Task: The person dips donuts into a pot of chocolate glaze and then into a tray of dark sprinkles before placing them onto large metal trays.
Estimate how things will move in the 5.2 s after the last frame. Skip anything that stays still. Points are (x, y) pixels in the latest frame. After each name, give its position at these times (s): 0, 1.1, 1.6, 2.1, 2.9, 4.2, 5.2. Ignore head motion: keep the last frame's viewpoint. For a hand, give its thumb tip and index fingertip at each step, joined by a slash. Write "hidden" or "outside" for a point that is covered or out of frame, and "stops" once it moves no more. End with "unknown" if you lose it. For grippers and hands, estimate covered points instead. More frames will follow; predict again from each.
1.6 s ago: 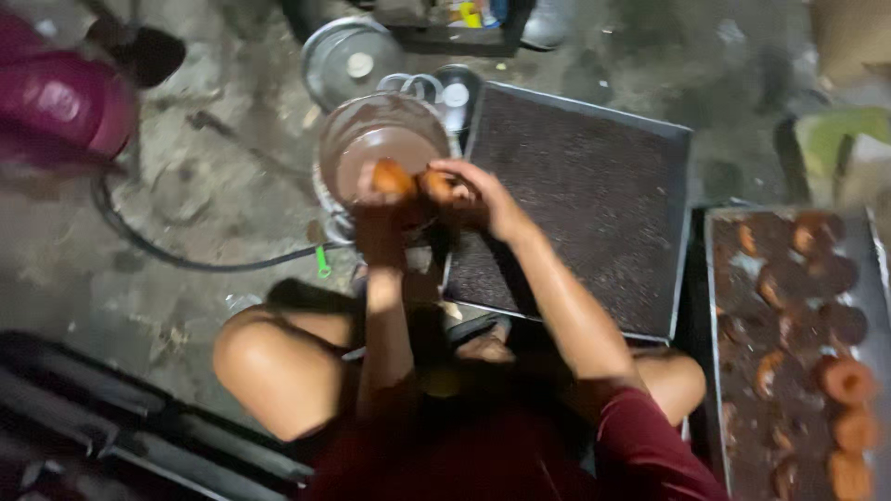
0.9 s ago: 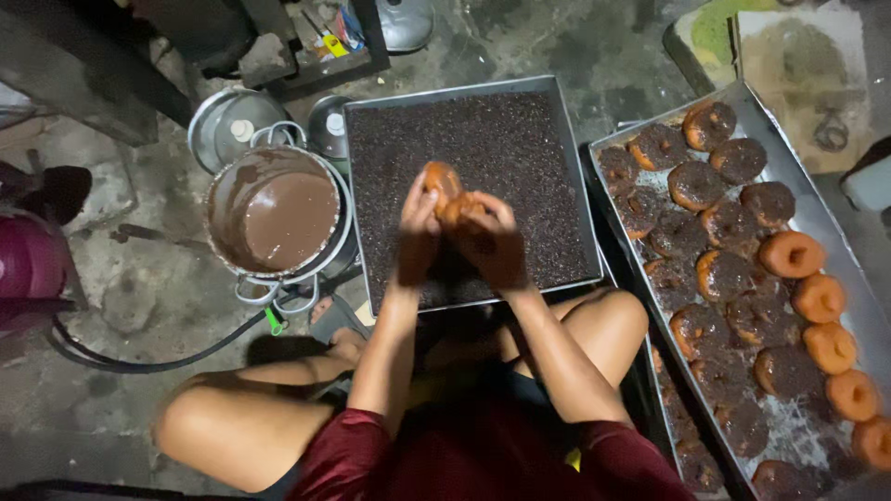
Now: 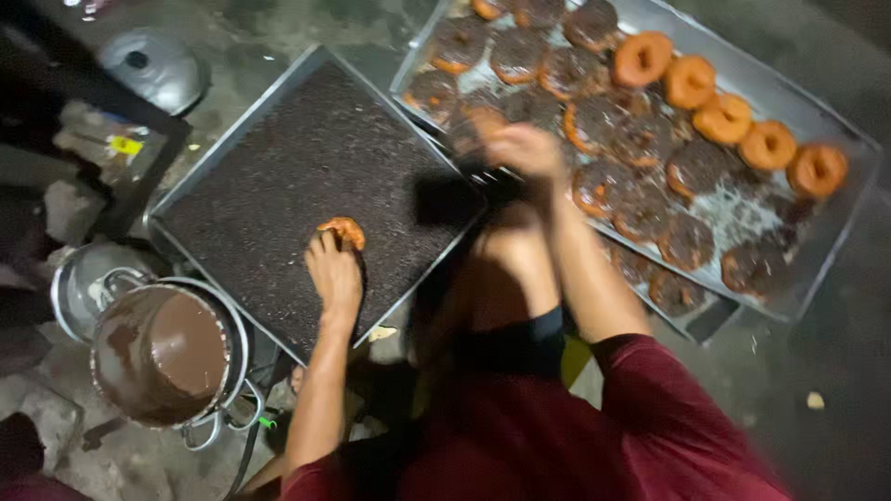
ring donut: (343, 234) (813, 184) (801, 200) (787, 219) stops
ring donut: (476, 132) (739, 202) stops
ring donut: (817, 170) (817, 170) (814, 146) (757, 91) (298, 290) (304, 293) (364, 225)
ring donut: (767, 145) (767, 145) (767, 145) (734, 106) (331, 287) (313, 271) (327, 258)
left hand: (349, 240)/(342, 229) (700, 190)/(694, 168) (472, 193)/(470, 173) (431, 219)/(427, 203) (334, 312)/(318, 304) (315, 286)/(311, 269) (351, 269)/(337, 253)
right hand: (498, 150)/(494, 144) (837, 203)/(823, 199) (805, 146)/(842, 141) (718, 121)/(770, 90) (279, 323)/(255, 287) (329, 305)/(287, 283) (373, 228)/(371, 217)

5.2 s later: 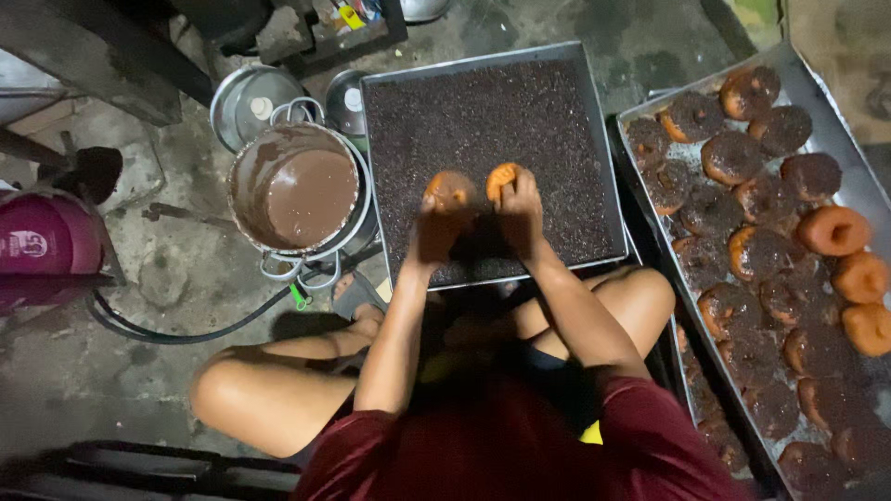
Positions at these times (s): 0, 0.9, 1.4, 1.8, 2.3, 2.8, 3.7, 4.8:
ring donut: (505, 182) outside outside stops
ring donut: (448, 192) (464, 171) (694, 236) (887, 319) (884, 357) stops
ring donut: (870, 328) (870, 328) (870, 328) (870, 328) (845, 286) outside (386, 199) (283, 239)
ring donut: (862, 277) (862, 277) (862, 277) (862, 277) (862, 277) (863, 226) (416, 226) hidden
left hand: (460, 214)/(459, 193) (462, 181)/(462, 173) (662, 228)/(673, 236) (613, 205)/(621, 195) (562, 219)/(572, 208) (517, 221)/(523, 206) (391, 220)/(416, 200) (419, 234)/(448, 226)
right hand: (501, 191)/(507, 181) outside (735, 254)/(714, 238) outside/(890, 335) outside (884, 217)/outside (385, 221)/(371, 171) (280, 230)/(274, 228)

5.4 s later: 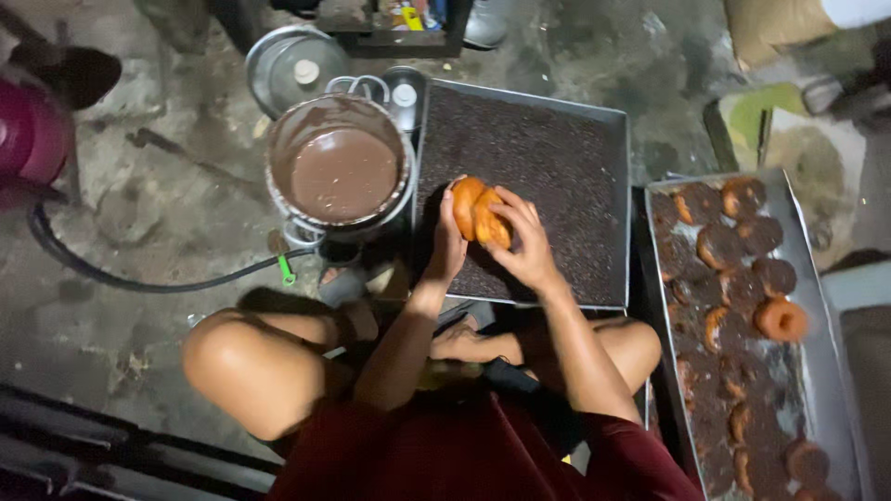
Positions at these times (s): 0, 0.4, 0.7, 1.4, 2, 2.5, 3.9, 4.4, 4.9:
ring donut: (491, 220) (510, 214) (517, 210) (611, 207) (823, 412) (798, 425) stops
ring donut: (468, 206) (491, 218) (513, 209) (501, 226) (511, 207) (710, 271) (790, 399) stops
ring donut: (781, 320) (781, 320) (781, 320) (781, 320) (781, 320) (781, 320) (593, 232) (478, 197) (450, 197)
left hand: (441, 194)/(470, 181) (484, 206)/(499, 196) (524, 228)/(515, 200) (508, 245)/(512, 229) (504, 213)/(507, 205) (687, 254)/(692, 264) unknown
right hand: (492, 238)/(496, 202) (515, 230)/(526, 212) (537, 219)/(537, 215) (656, 233)/(655, 226) (887, 428)/(882, 420) (716, 291)/(715, 277) (645, 248)/(612, 219) (487, 210)/(492, 183) (437, 222)/(463, 179)

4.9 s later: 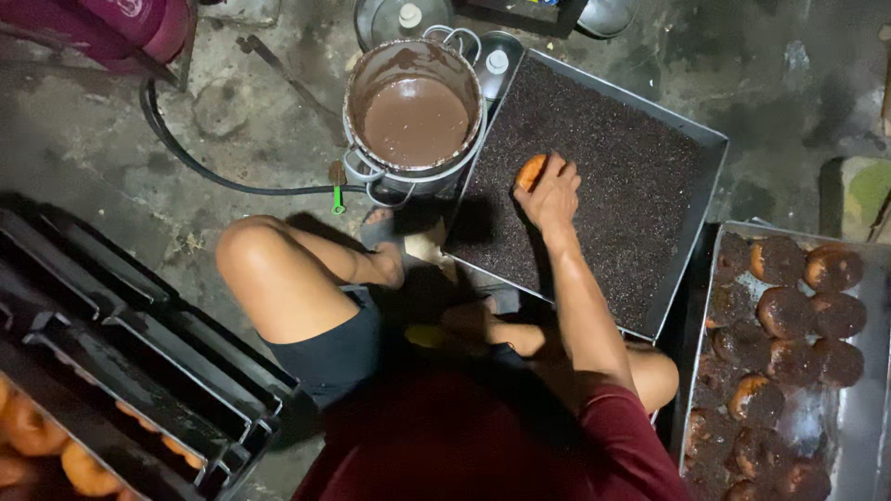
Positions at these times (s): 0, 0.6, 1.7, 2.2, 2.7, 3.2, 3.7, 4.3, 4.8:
ring donut: (532, 174) (587, 189) (399, 97) (416, 111) (567, 188) (592, 195) (594, 212) (621, 201) outside
ring donut: hidden (336, 184) hidden (534, 243) (546, 170) (559, 208) (577, 188) (578, 221) (572, 228)
left hand: (23, 345)/outside (323, 205)/(313, 154) (528, 229)/(545, 230) (536, 228)/(539, 228) (530, 172)/(554, 165) (556, 193)/(576, 181) (562, 183)/(586, 178) (565, 224)/(579, 195) (561, 235)/(565, 222)
right hand: (517, 187)/(556, 154) (588, 195)/(609, 165) (406, 110)/(401, 88) (437, 89)/(418, 100) (559, 211)/(579, 172) (576, 218)/(600, 188) (587, 224)/(608, 207) (624, 208)/(633, 203) outside

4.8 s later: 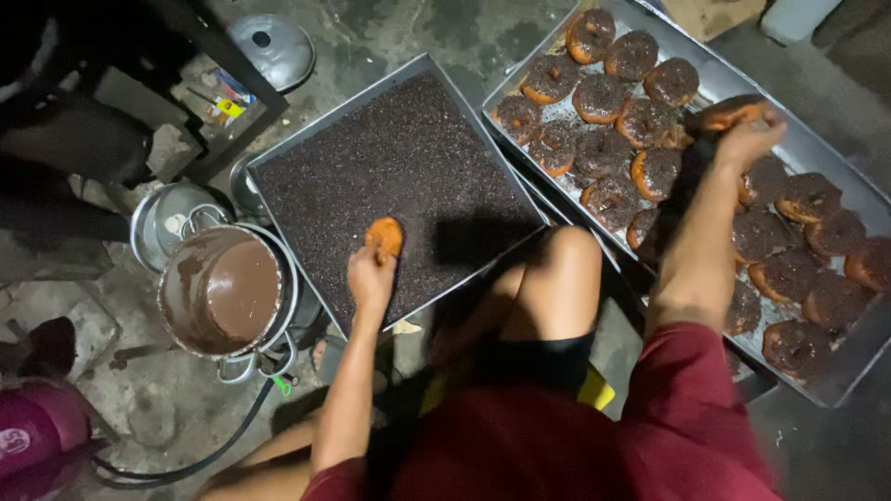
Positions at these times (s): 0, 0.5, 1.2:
ring donut: (729, 114) (687, 86) (687, 86)
ring donut: (384, 238) (393, 212) (431, 179)
left hand: (384, 251)/(377, 241) (381, 229)/(385, 217) (419, 207)/(427, 194)
right hand: (765, 94)/(752, 93) (686, 116)/(699, 108) (674, 122)/(672, 115)

